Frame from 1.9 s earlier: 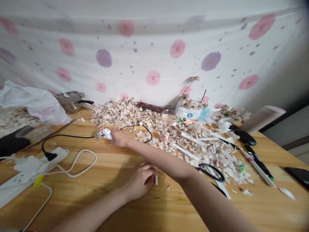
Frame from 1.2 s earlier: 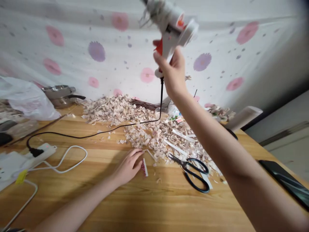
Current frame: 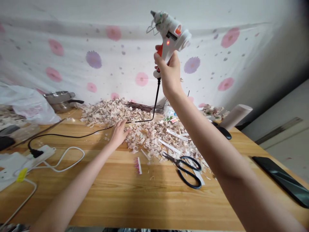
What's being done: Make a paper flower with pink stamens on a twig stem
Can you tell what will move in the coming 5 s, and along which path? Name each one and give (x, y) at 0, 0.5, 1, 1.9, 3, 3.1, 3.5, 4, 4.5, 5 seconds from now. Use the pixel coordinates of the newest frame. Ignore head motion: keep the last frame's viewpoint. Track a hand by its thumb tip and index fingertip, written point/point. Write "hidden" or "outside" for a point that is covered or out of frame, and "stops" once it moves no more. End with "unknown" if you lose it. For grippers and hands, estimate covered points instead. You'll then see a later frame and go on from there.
white hot glue gun with black cord: (170, 37) (172, 40) (176, 44) (213, 106) (163, 160) stops
left hand: (131, 127)/(129, 121) (138, 127)/(137, 126) (138, 121)/(137, 120) (127, 156)/(121, 170) (134, 169)/(139, 162) stops
right hand: (157, 55)/(159, 50) (159, 58)/(161, 52) (163, 60)/(165, 57) (201, 118)/(198, 121) (157, 164)/(164, 182) (156, 165)/(163, 182) (155, 164)/(164, 183) (156, 164)/(167, 182) (156, 164)/(169, 180) (157, 166)/(170, 185)

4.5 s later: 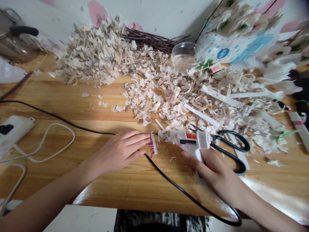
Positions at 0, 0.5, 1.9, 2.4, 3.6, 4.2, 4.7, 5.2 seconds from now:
white hot glue gun with black cord: (189, 142) (192, 145) (196, 156) (196, 158) (200, 162) (207, 159) (213, 159) (193, 145)
right hand: (183, 153)/(202, 171) (187, 158)/(203, 180) (193, 168)/(212, 193) (194, 170)/(211, 194) (201, 173)/(218, 198) (201, 171)/(220, 200) (205, 171)/(221, 197) (188, 156)/(200, 178)

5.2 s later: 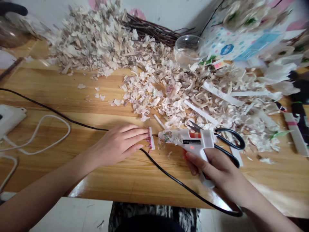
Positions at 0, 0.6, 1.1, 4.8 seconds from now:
white hot glue gun with black cord: (191, 142) (189, 142) (189, 144) (62, 48)
left hand: (142, 144)/(150, 136) (143, 144)/(150, 136) (143, 144)/(150, 135) (11, 83)/(56, 94)
right hand: (186, 152)/(196, 173) (184, 152)/(198, 175) (186, 155)/(200, 177) (69, 62)/(72, 63)

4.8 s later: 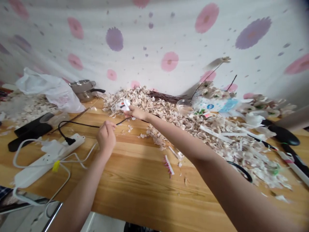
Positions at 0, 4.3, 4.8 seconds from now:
white hot glue gun with black cord: (124, 106) (124, 115) (124, 115)

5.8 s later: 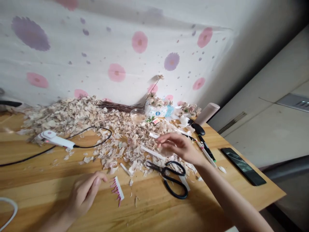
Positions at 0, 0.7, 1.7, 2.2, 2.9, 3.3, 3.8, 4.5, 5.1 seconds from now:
white paper strip with pink fringe: (118, 189) (121, 188) (123, 188) (122, 189) (120, 190) (120, 191) (122, 196) (123, 200) (125, 203)
thin brown twig stem: (162, 142) (137, 190) (134, 193) (133, 194) (132, 195) (132, 194) (134, 197) (133, 204) (135, 208)
left hand: (98, 177)/(104, 181) (112, 192)/(113, 196) (114, 187)/(112, 196) (111, 178)/(111, 178) (113, 180)/(113, 184) (114, 180)/(114, 181) (117, 183)/(117, 187) (118, 186)/(119, 189) (118, 186)/(119, 189)
right hand: (163, 144)/(157, 139) (144, 187)/(137, 186) (140, 187)/(136, 187) (140, 187)/(137, 188) (140, 187)/(135, 189) (140, 188)/(136, 188) (140, 190)/(136, 188) (142, 190)/(133, 193) (141, 193)/(133, 195)

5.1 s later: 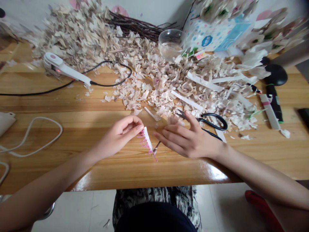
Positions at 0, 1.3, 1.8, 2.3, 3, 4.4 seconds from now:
thin brown twig stem: (157, 145) (158, 140) (158, 138) (157, 138) (155, 137) (161, 144)
left hand: (143, 127)/(143, 130) (143, 126)/(143, 131) (142, 126)/(142, 130) (144, 128)/(143, 132) (145, 130)/(145, 132) (146, 136)/(147, 137)

